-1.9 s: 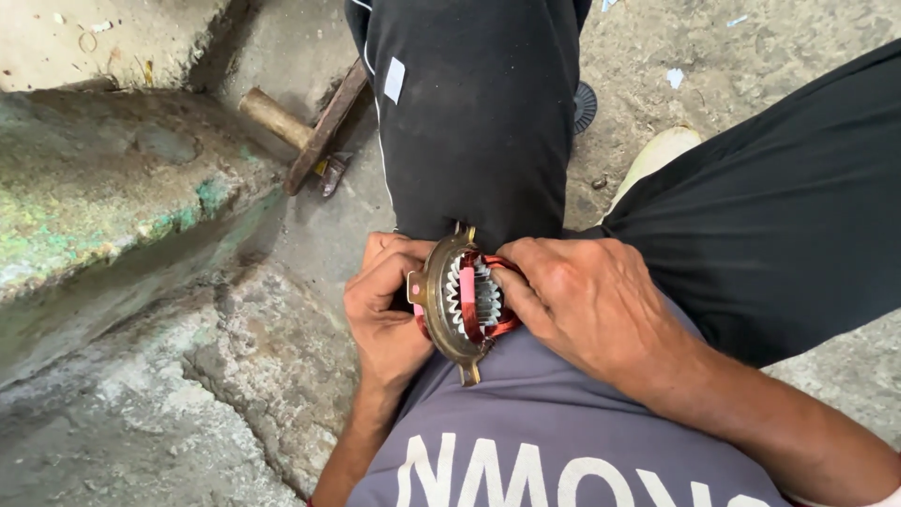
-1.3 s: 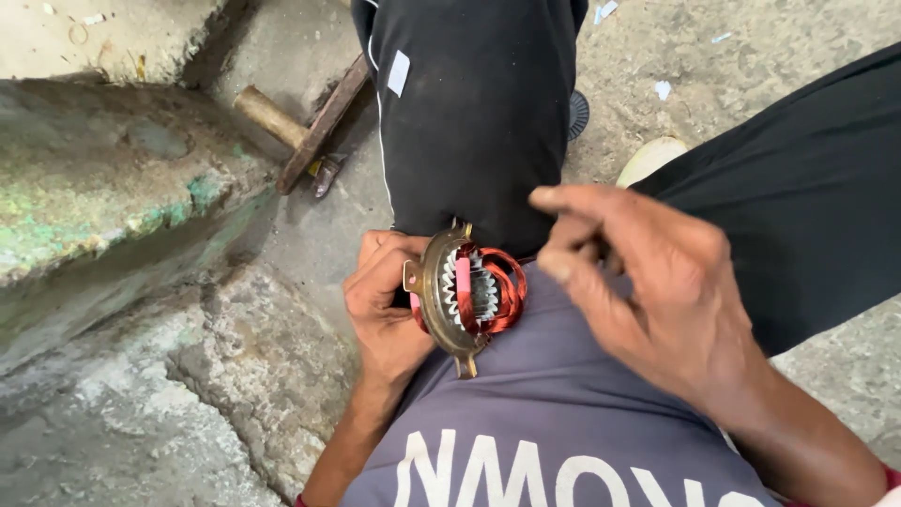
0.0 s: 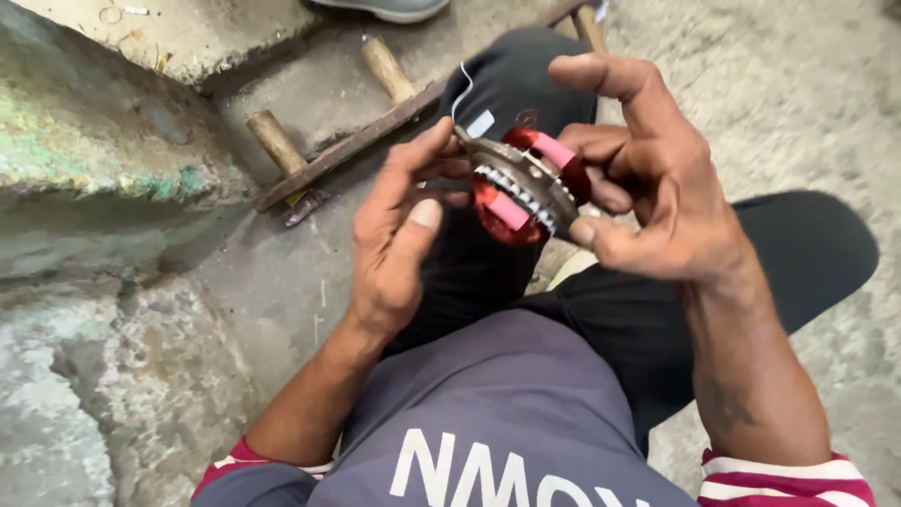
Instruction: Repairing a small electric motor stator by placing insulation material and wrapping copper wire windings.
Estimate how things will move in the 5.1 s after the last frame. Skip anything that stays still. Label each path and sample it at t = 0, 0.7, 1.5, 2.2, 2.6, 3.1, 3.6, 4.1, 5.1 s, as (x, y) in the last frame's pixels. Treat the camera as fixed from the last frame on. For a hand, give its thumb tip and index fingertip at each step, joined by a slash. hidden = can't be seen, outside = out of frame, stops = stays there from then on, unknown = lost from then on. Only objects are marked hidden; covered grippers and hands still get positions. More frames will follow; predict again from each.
motor stator with copper windings: (524, 184) (517, 148) (527, 119) (552, 119) (546, 121) (540, 120) (529, 140) (535, 134) (550, 125)
left hand: (433, 206)/(441, 134) (455, 175)/(448, 119) (478, 146)/(481, 88) (502, 138)/(510, 88) (497, 181)/(500, 84) (515, 163)/(494, 71) (490, 176)/(483, 77) (493, 168)/(479, 71) (500, 162)/(484, 75)
right hand: (582, 236)/(567, 77) (592, 160)/(531, 25) (597, 124)/(547, 27) (529, 193)/(574, 151) (519, 181)/(544, 165) (524, 179)/(530, 175) (519, 199)/(544, 176) (515, 198)/(543, 172) (545, 214)/(599, 170)

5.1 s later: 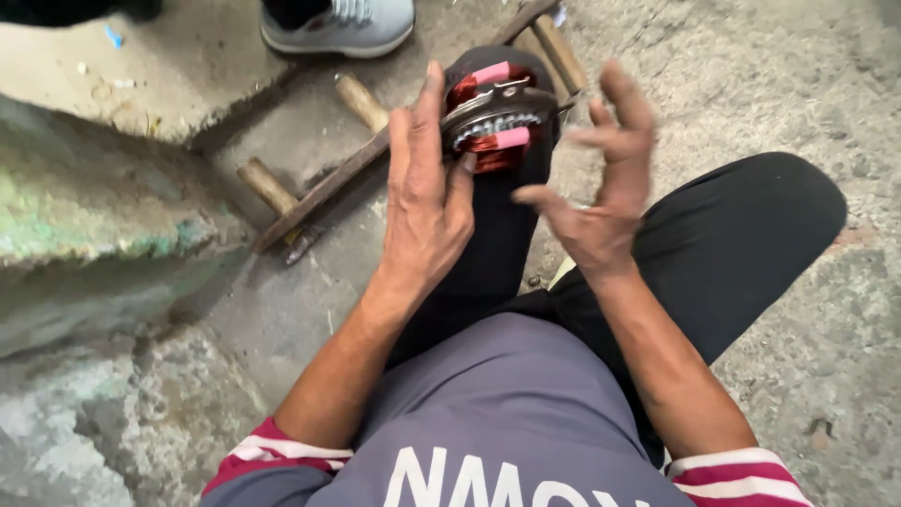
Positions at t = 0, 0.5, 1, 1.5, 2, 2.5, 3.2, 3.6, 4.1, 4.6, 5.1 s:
motor stator with copper windings: (498, 115) (507, 117) (500, 107) (505, 115) (507, 105) (511, 110) (499, 115) (494, 155) (457, 241) (470, 255) (466, 241)
left hand: (459, 158)/(428, 74) (469, 153)/(440, 77) (465, 150)/(440, 63) (474, 156)/(442, 71) (475, 150)/(451, 65) (471, 152)/(450, 72) (468, 149)/(440, 65) (453, 174)/(444, 76) (399, 235)/(444, 126) (431, 210)/(498, 158) (424, 191)/(505, 158)
right hand: (508, 202)/(552, 153) (514, 148)/(556, 90) (513, 140)/(551, 99) (502, 182)/(519, 146) (502, 160)/(517, 125) (495, 188)/(503, 158) (502, 190)/(524, 161) (552, 179)/(571, 179) (502, 382)/(537, 340) (523, 311)/(522, 256) (544, 286)/(557, 273)

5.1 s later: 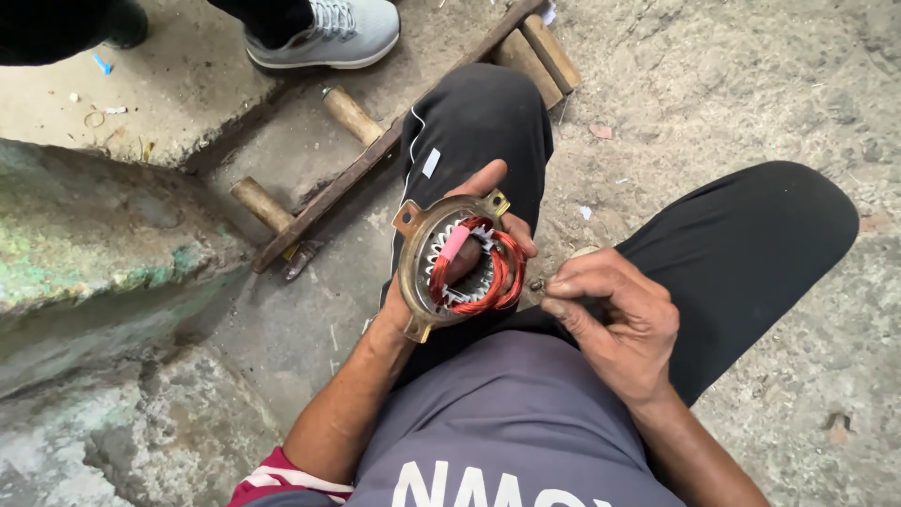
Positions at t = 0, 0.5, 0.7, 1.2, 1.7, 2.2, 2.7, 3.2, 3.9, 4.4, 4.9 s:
motor stator with copper windings: (460, 263) (473, 273) (466, 274) (476, 281) (481, 273) (474, 272) (478, 265) (471, 267) (464, 260) (477, 258) (468, 258)
left hand: (413, 218)/(496, 172) (456, 269)/(512, 189) (468, 298)/(506, 190) (493, 297)/(516, 194) (444, 249)/(497, 180) (466, 290)/(476, 179) (445, 278)/(482, 174) (443, 273)/(492, 185) (459, 270)/(486, 184) (471, 272)/(490, 175) (458, 241)/(483, 172)
right hand: (545, 303)/(557, 290) (541, 321)/(541, 271) (518, 313)/(484, 288) (522, 314)/(501, 298) (552, 285)/(569, 223) (512, 248)/(530, 263) (552, 248)/(569, 233) (518, 304)/(501, 284) (499, 309)/(512, 281) (515, 243)/(529, 262) (631, 263)/(591, 176)

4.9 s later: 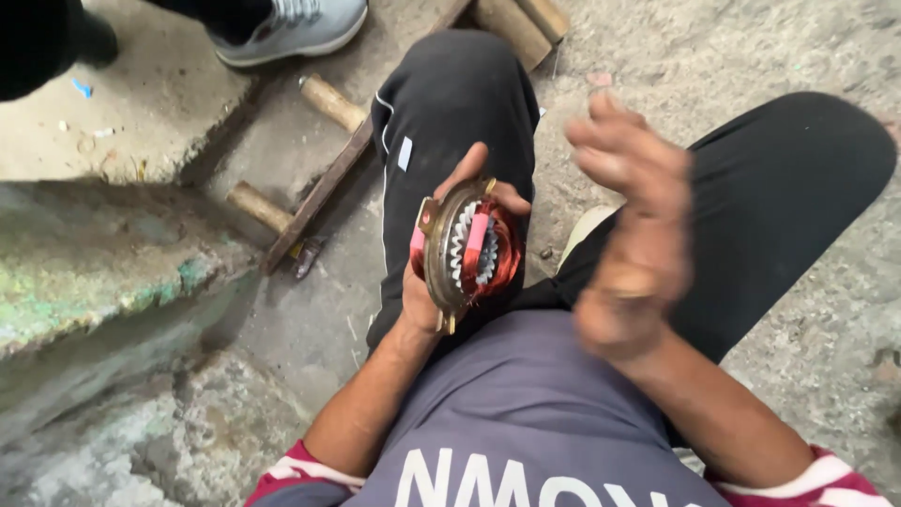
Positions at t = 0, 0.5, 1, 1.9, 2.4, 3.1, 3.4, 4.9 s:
motor stator with copper windings: (466, 251) (453, 251) (440, 239) (447, 247) (446, 244) (444, 242) (434, 235) (438, 229)
left hand: (449, 238)/(474, 152) (407, 235)/(472, 165) (450, 224)/(467, 152) (458, 237)/(481, 166) (460, 232)/(481, 170) (453, 229)/(470, 157) (445, 223)/(471, 160) (444, 220)/(457, 148)
right hand: (629, 263)/(582, 155) (704, 214)/(652, 95) (497, 303)/(527, 240) (545, 247)/(548, 245) (534, 221)/(546, 210) (511, 273)/(519, 267) (519, 272)/(526, 251) (538, 223)/(532, 234)

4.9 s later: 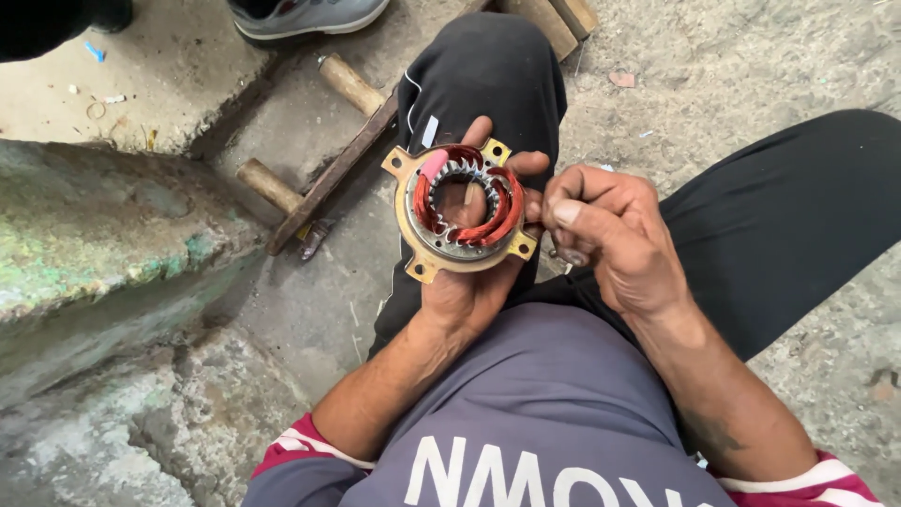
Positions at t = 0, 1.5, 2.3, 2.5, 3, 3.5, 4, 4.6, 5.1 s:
motor stator with copper windings: (460, 207) (473, 224) (477, 229) (478, 230) (479, 230) (486, 234) (496, 239) stops
left hand: (471, 197)/(484, 123) (441, 244)/(504, 137) (455, 251)/(524, 156) (458, 249)/(524, 156) (448, 265)/(524, 152) (458, 272)/(527, 154) (473, 278)/(525, 168) (440, 304)/(532, 161) (484, 250)/(532, 166)
right hand: (566, 207)/(558, 218) (575, 229)/(589, 210) (558, 200)/(555, 184) (557, 193)/(554, 180) (565, 200)/(567, 184) (592, 251)/(598, 231) (559, 252)/(549, 229) (574, 256)/(585, 241) (600, 262)/(623, 248)

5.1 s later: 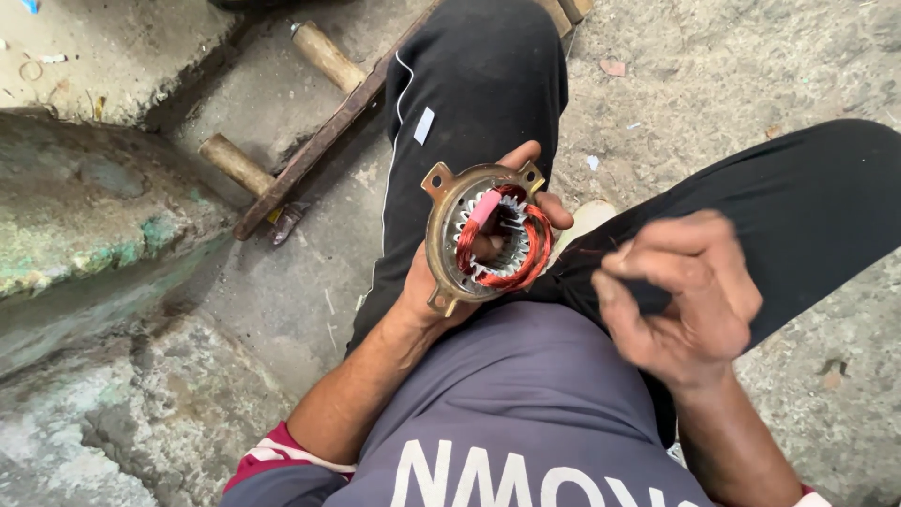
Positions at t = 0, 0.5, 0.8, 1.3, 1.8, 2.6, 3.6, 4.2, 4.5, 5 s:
motor stator with copper windings: (487, 234) (498, 244) (503, 244) (491, 238) (490, 238) (487, 236) (496, 238) stops
left hand: (479, 248)/(527, 157) (451, 215)/(522, 153) (446, 225)/(528, 160) (499, 245)/(524, 157) (492, 245)/(528, 152) (483, 249)/(527, 148) (499, 239)/(529, 154) (445, 213)/(528, 160) stops
right hand: (598, 261)/(623, 247) (543, 279)/(573, 260) (565, 258)/(577, 263) (574, 274)/(599, 249) (555, 260)/(562, 253) (563, 275)/(602, 242) (619, 228)/(621, 222) (574, 250)/(577, 220) (589, 246)/(593, 237) (630, 222)/(631, 227)

